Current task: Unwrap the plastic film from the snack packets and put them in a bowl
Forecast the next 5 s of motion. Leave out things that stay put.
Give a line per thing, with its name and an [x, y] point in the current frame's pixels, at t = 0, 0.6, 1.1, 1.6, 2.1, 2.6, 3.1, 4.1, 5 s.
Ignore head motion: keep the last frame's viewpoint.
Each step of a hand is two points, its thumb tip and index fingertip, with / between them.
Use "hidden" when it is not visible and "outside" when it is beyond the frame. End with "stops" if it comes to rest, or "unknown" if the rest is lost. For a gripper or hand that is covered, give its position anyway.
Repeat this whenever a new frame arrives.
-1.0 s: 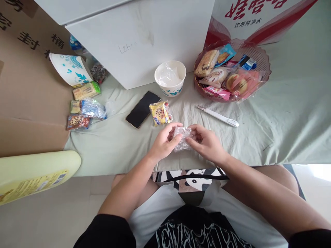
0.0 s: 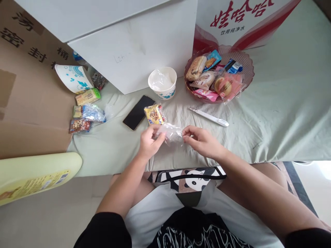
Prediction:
small clear plastic film: [171, 133] [154, 75] hidden hidden hidden hidden hidden hidden hidden
large clear plastic film: [156, 114] [156, 114] [156, 114] [156, 114] [170, 120] [170, 121] [174, 121] [176, 134] [175, 133]
yellow snack packet: [154, 114] [154, 114] [154, 114] [154, 114] [164, 119] [159, 119] [167, 119] [164, 130] [163, 133]
red snack packet: hidden hidden hidden hidden hidden [168, 120] [175, 119] [175, 135] [174, 135]
white utility knife: [210, 117] [210, 117] [210, 117] [210, 117] [200, 116] [191, 119] [192, 124] [184, 130] [184, 136]
left hand: [165, 133]/[163, 132] [148, 84]/[144, 83] [168, 90]/[172, 91] [147, 102]/[148, 100] [169, 127]/[165, 115] [159, 116]/[171, 114] [172, 129]/[170, 117] [171, 134]/[173, 121] [174, 137]/[176, 123]
right hand: [183, 138]/[182, 138] [190, 134]/[188, 136] [192, 133]/[189, 134] [194, 131]/[190, 133] [206, 124]/[204, 118] [191, 122]/[187, 122] [189, 122]/[183, 125] [185, 133]/[177, 131] [183, 133]/[177, 140]

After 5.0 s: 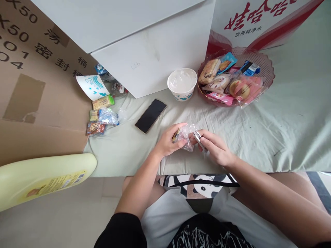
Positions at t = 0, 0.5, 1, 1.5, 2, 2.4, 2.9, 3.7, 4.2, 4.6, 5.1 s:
white utility knife: [199, 140] [201, 139] [205, 132] [202, 132] [197, 134] [196, 134] [197, 131] [208, 122] [214, 125] stops
left hand: [188, 141]/[188, 126] [189, 142]/[188, 125] [188, 141]/[188, 126] [187, 138]/[184, 128] [188, 136]/[186, 129] [186, 137]/[180, 128] [186, 135]/[179, 126] [183, 132]/[177, 123] [182, 130]/[179, 124] [173, 124]/[168, 122] [168, 124]/[166, 123]
right hand: [199, 137]/[192, 144] [201, 138]/[192, 145] [204, 131]/[199, 140] [202, 132]/[198, 138] [198, 137]/[194, 139] [198, 137]/[193, 140] [200, 134]/[192, 133] [209, 124]/[204, 121] [201, 132]/[194, 125] [202, 134]/[195, 134] [222, 124]/[216, 124]

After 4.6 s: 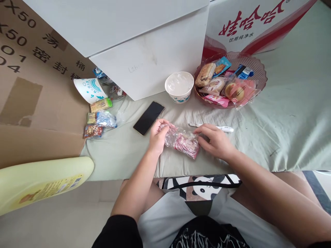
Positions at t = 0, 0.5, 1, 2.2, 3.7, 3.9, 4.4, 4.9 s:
large clear plastic film: [181, 141] [186, 136] [188, 134] [189, 144] [178, 143] [178, 148] [177, 151] [181, 157]
yellow snack packet: hidden hidden hidden hidden [182, 128] [186, 132] [186, 136] [187, 137]
red snack packet: [186, 144] [184, 137] [185, 135] [188, 130] [184, 137] [192, 141] [199, 142] [199, 140]
left hand: [170, 126]/[166, 124] [166, 126]/[164, 125] [164, 124]/[160, 121] [171, 131]/[172, 127] [166, 124]/[170, 131] [169, 125]/[169, 133] [168, 120]/[170, 127] [186, 136]/[183, 135]
right hand: [199, 136]/[193, 136] [218, 126]/[212, 126] [212, 127]/[208, 128] [202, 133]/[200, 135] [194, 138]/[184, 129] [192, 139]/[186, 128] [194, 139]/[190, 135] [192, 143]/[187, 134]

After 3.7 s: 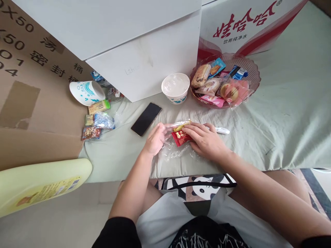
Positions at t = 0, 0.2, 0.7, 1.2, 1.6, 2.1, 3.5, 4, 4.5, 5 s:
large clear plastic film: [175, 143] [175, 149] [173, 152] [177, 158] [180, 156] [181, 155] [179, 156] [179, 157] stops
yellow snack packet: [179, 128] [183, 133] [183, 136] [184, 137] [190, 134] [194, 130] [189, 134] stops
red snack packet: [181, 137] [189, 141] [196, 142] [196, 140] [202, 137] [204, 137] [200, 137] stops
left hand: [163, 125]/[167, 131] [166, 125]/[166, 134] [165, 121]/[168, 127] [183, 136]/[180, 135] [180, 132]/[179, 133] [178, 134]/[176, 131] [180, 135]/[179, 131] [180, 135]/[179, 131] [185, 139]/[182, 133] [186, 141]/[183, 132]
right hand: [191, 138]/[182, 130] [189, 139]/[183, 129] [191, 139]/[187, 135] [189, 143]/[184, 134] [190, 141]/[188, 131] [191, 138]/[192, 130] [188, 141]/[188, 134] stops

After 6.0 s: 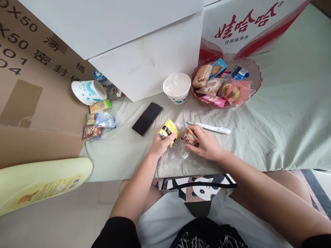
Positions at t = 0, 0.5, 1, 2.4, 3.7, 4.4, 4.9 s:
large clear plastic film: [180, 156] [180, 156] [180, 156] [183, 152] [183, 152] stops
yellow snack packet: [169, 130] [178, 135] [169, 132] [162, 131] [166, 132] [162, 132] [157, 132]
red snack packet: [190, 137] [189, 135] [176, 133] [172, 130] [176, 131] [173, 131] [168, 130]
left hand: [176, 133]/[175, 126] [190, 147]/[185, 134] [182, 141]/[178, 133] [177, 133]/[173, 130] [180, 136]/[176, 131] [177, 135]/[174, 129] [173, 132]/[171, 130]
right hand: [186, 144]/[184, 131] [186, 141]/[185, 128] [186, 147]/[179, 132] [190, 142]/[184, 138] [191, 139]/[187, 132] [190, 140]/[187, 140] [190, 141]/[188, 141]

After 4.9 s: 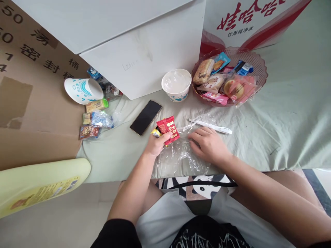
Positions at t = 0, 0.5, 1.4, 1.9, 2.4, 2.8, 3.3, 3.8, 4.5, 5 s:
right hand: [191, 140]/[188, 141] [190, 140]/[187, 138] [190, 140]/[187, 134] [190, 140]/[187, 137] [191, 138]/[188, 137] [192, 137]/[189, 138] [194, 135]/[191, 136] [197, 134]/[192, 132] [195, 135]/[191, 134] [194, 136]/[191, 134]

